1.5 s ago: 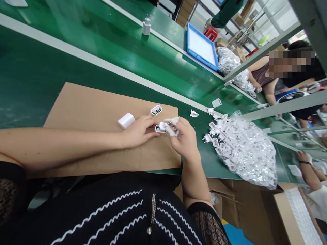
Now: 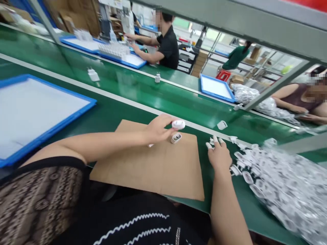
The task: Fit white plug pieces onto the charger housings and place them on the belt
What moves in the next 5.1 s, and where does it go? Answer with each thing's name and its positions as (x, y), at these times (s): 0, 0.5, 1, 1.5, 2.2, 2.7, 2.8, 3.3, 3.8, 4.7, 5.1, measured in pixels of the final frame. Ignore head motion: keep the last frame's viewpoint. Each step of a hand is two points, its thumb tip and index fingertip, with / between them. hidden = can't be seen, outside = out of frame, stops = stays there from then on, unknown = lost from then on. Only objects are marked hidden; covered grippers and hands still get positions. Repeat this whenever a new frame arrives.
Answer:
white charger housing: (178, 126) (158, 97) (134, 92) stops
white charger housing: (176, 137) (176, 137) (180, 137) (183, 146) (182, 148) (180, 147) (180, 146) (180, 147) (182, 148) (156, 98) (156, 98)
white charger housing: (222, 125) (222, 125) (222, 125) (222, 125) (222, 125) (222, 125) (222, 125) (222, 125) (222, 125) (170, 104) (186, 136)
white two-pin plug piece: (179, 123) (159, 94) (161, 97) (161, 97) (161, 97) (161, 97) (161, 97) (161, 97) (161, 97) hidden hidden
white two-pin plug piece: (212, 142) (209, 146) (207, 141) (189, 144) (187, 144) (181, 145) (181, 145) (181, 145) (184, 145) (156, 95) (156, 95)
left hand: (176, 128)/(178, 123) (159, 101)/(155, 96) (182, 142)/(179, 138) (183, 153)/(186, 145) (184, 156)/(183, 149) (185, 155)/(179, 151) (186, 155)/(179, 151) (186, 155)/(180, 151) (186, 152)/(180, 149) (176, 107)/(169, 102) (181, 141)/(186, 132)
right hand: (211, 147)/(211, 140) (210, 148)/(210, 142) (206, 140)/(204, 139) (190, 148)/(191, 143) (191, 148)/(190, 143) (189, 152)/(183, 147) (190, 151)/(184, 146) (190, 153)/(183, 149) (189, 146)/(190, 140) (195, 145)/(195, 134) (187, 150)/(187, 144)

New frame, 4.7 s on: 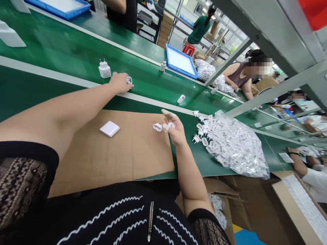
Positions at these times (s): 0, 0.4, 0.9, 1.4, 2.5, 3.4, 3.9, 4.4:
white charger housing: (129, 80) (150, 118) (146, 129) (147, 128) (145, 129) (126, 74) (111, 68) (111, 68)
white two-pin plug piece: (157, 127) (156, 129) (163, 121) (157, 126) (149, 127) (127, 69) (119, 67) (108, 64)
white two-pin plug piece: hidden hidden hidden hidden hidden (160, 126) (155, 126) (168, 119)
left hand: (140, 84)/(130, 78) (149, 123)/(154, 114) (151, 137)/(154, 125) (152, 136)/(151, 129) (152, 135)/(150, 133) (128, 79)/(121, 73) unknown
right hand: (163, 126)/(163, 114) (157, 132)/(157, 125) (160, 125)/(158, 123) (157, 129)/(156, 122) (158, 131)/(151, 129) (155, 129)/(160, 117) (154, 132)/(153, 119) (164, 121)/(164, 114)

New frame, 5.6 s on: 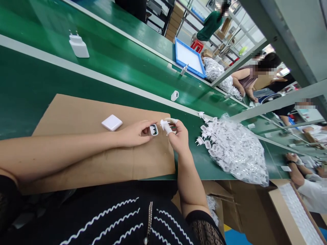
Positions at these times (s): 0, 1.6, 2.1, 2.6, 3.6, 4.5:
white charger housing: (153, 129) (128, 65) (118, 60) (108, 56) stops
white charger housing: (175, 96) (175, 96) (175, 96) (170, 107) (161, 131) (157, 125)
white two-pin plug piece: (165, 125) (128, 60) (117, 54) (106, 48) stops
white two-pin plug piece: hidden hidden hidden hidden (187, 115) (169, 122)
left hand: (154, 138)/(159, 124) (134, 75)/(122, 73) (137, 65)/(129, 49) unknown
right hand: (166, 126)/(164, 121) (201, 141)/(211, 141) (201, 135)/(206, 131) (202, 137)/(199, 134) (185, 120)/(184, 111) (166, 125)/(167, 118)

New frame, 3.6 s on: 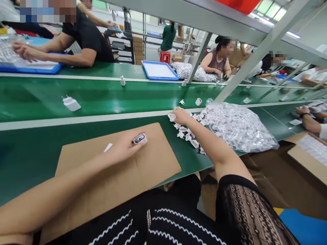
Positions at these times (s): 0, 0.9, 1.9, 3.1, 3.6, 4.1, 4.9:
white charger housing: (140, 140) (142, 136) (142, 138) (146, 135) (128, 95) (62, 98) (62, 98)
white charger housing: (198, 101) (198, 101) (198, 101) (198, 101) (198, 101) (198, 101) (149, 117)
white two-pin plug piece: (172, 117) (142, 128) (141, 135) (146, 132) (126, 91) (57, 97) (57, 97)
white two-pin plug piece: hidden hidden hidden hidden (180, 119) (185, 114) (179, 117)
white two-pin plug piece: (182, 102) (182, 102) (182, 102) (182, 102) (182, 102) (150, 107) (156, 116)
left hand: (145, 141)/(146, 133) (150, 144)/(150, 133) (154, 143)/(152, 139) (152, 138)/(148, 139) (132, 102)/(123, 96) (151, 111)/(148, 109) (155, 120)/(152, 117)
right hand: (174, 121)/(170, 114) (154, 133)/(154, 127) (152, 138)/(149, 132) (163, 127)/(162, 119) (180, 126)/(177, 121) (171, 123)/(168, 117) (166, 124)/(166, 118)

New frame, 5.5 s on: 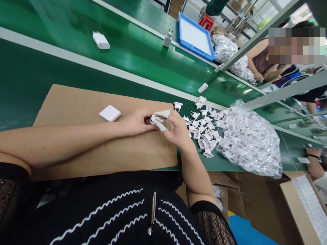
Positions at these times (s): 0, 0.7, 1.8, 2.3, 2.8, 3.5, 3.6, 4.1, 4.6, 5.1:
white charger housing: (154, 120) (147, 119) (161, 62) (77, 19) stops
white charger housing: (203, 88) (203, 88) (203, 88) (203, 88) (189, 77) (163, 119) (163, 118) (161, 119) (173, 122) (172, 71)
white two-pin plug piece: (156, 118) (148, 117) (165, 55) (69, 4) stops
white two-pin plug piece: (177, 107) (177, 107) (176, 112) (177, 113) (191, 112) (167, 117) (165, 117) (164, 117) (174, 119) (174, 67)
left hand: (159, 127)/(155, 123) (159, 127)/(153, 125) (153, 76)/(147, 72) (163, 77)/(179, 60) (171, 82)/(170, 77) (165, 125)/(161, 122) (165, 125)/(160, 123) (165, 126)/(159, 123) (164, 125)/(160, 121) (159, 80)/(154, 74)
right hand: (158, 123)/(154, 116) (161, 123)/(154, 120) (174, 114)/(173, 107) (168, 114)/(166, 108) (173, 107)/(174, 103) (169, 120)/(163, 111) (168, 122)/(161, 114) (169, 123)/(160, 119) (168, 120)/(163, 110) (192, 120)/(191, 110)

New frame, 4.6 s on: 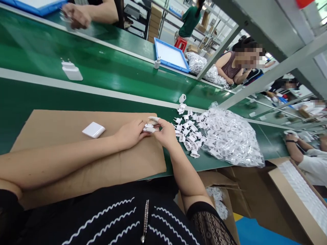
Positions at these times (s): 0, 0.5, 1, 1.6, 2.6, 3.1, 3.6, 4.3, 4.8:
white charger housing: (149, 128) (142, 88) (140, 81) stops
white charger housing: (182, 99) (182, 99) (182, 99) (166, 103) (131, 129) (140, 133) (145, 132) (128, 85) (128, 85)
white charger housing: (93, 130) (93, 130) (93, 130) (93, 130) (93, 130) (93, 130) (93, 130) (93, 130) (113, 125)
white two-pin plug piece: (150, 125) (143, 84) (141, 77) stops
white two-pin plug piece: hidden hidden (178, 114) (177, 114) (136, 127) (143, 130) (146, 127) (128, 80) (128, 80)
white two-pin plug piece: hidden hidden hidden hidden hidden hidden hidden (168, 119) (153, 122)
left hand: (149, 133)/(146, 131) (142, 94)/(136, 90) (156, 91)/(163, 82) (162, 107)/(160, 103) (147, 137)/(146, 134) (146, 136)/(141, 130) (147, 131)/(140, 132) (133, 92)/(121, 76) (120, 132)/(112, 126)
right hand: (152, 128)/(147, 120) (177, 125)/(174, 116) (172, 115)/(172, 112) (171, 113)/(172, 109) (148, 132)/(142, 129) (150, 133)/(144, 130) (147, 128)/(148, 117) (166, 121)/(167, 116) (155, 123)/(154, 119)

